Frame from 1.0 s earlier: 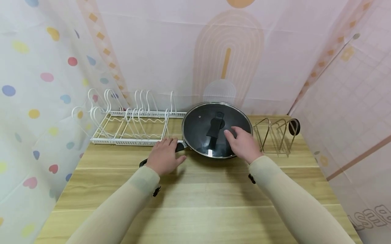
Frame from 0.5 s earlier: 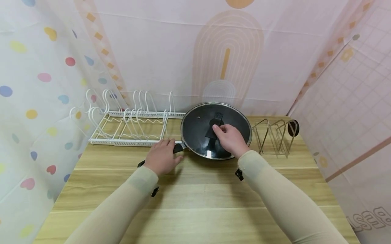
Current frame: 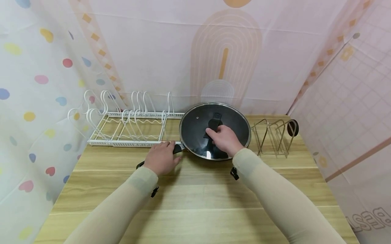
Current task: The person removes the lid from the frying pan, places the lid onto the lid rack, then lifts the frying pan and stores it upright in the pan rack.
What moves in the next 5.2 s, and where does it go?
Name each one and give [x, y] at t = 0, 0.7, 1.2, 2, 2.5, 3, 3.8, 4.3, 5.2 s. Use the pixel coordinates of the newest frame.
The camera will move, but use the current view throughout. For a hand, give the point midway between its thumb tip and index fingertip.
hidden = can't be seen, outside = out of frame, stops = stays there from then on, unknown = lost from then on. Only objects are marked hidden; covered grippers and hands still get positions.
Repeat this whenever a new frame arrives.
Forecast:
glass lid with black handle: [215, 131] [215, 130] [215, 130] [215, 131] [217, 130] [220, 127] [226, 124] [231, 122] [244, 118]
right hand: [202, 130] [196, 128] [197, 126] [202, 126] [204, 125] [206, 124] [209, 122] [213, 121] [225, 118]

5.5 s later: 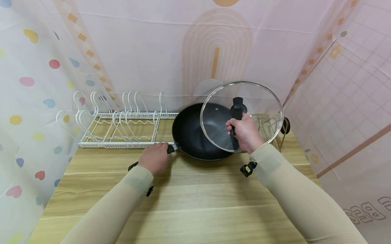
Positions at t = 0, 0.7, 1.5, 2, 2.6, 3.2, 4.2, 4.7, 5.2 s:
glass lid with black handle: [241, 116] [257, 113] [273, 110] [282, 108] [290, 106] [297, 106] [310, 107] [313, 109] [314, 110]
right hand: [222, 118] [236, 115] [250, 114] [257, 113] [263, 111] [269, 111] [280, 111] [283, 112] [284, 114]

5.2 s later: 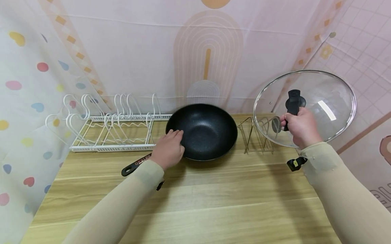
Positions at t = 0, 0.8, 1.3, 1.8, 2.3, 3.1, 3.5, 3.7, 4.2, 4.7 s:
glass lid with black handle: [304, 108] [304, 110] [303, 111] [303, 112] [304, 114] [304, 117] [305, 117] [304, 118] [300, 119] [293, 120]
left hand: [173, 137] [207, 131] [227, 132] [237, 135] [242, 135] [245, 135] [244, 135] [244, 134] stops
right hand: [275, 113] [275, 115] [274, 116] [274, 117] [276, 118] [276, 121] [276, 122] [276, 123] [271, 123] [266, 125]

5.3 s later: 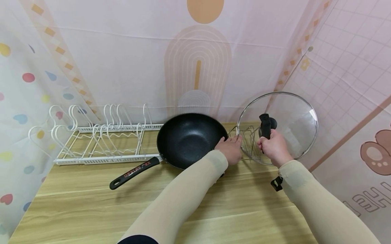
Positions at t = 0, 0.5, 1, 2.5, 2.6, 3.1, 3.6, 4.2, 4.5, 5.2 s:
glass lid with black handle: [277, 128] [273, 129] [270, 130] [266, 128] [265, 126] [262, 124] [262, 123] [262, 124] stops
right hand: [252, 135] [249, 137] [246, 138] [245, 135] [245, 134] [240, 138] [240, 135] [237, 135] stops

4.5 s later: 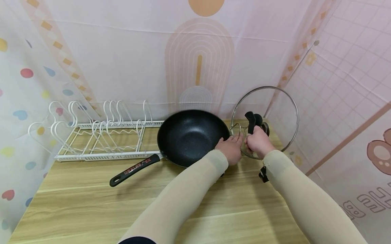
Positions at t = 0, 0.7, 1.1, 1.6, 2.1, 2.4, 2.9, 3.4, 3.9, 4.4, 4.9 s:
left hand: [232, 143] [232, 144] [232, 143] [231, 144] [229, 144] [229, 144] [223, 143] [214, 141] [201, 139] [186, 137] [173, 143]
right hand: [238, 133] [237, 133] [237, 133] [237, 133] [237, 131] [239, 130] [242, 127] [235, 125] [220, 130] [211, 135] [210, 138]

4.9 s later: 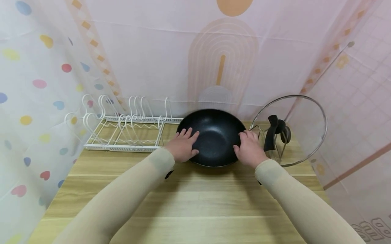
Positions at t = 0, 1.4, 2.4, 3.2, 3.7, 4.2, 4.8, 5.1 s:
left hand: [190, 141] [167, 147] [168, 149] [168, 150] [168, 152] [167, 156] [167, 158] [168, 159]

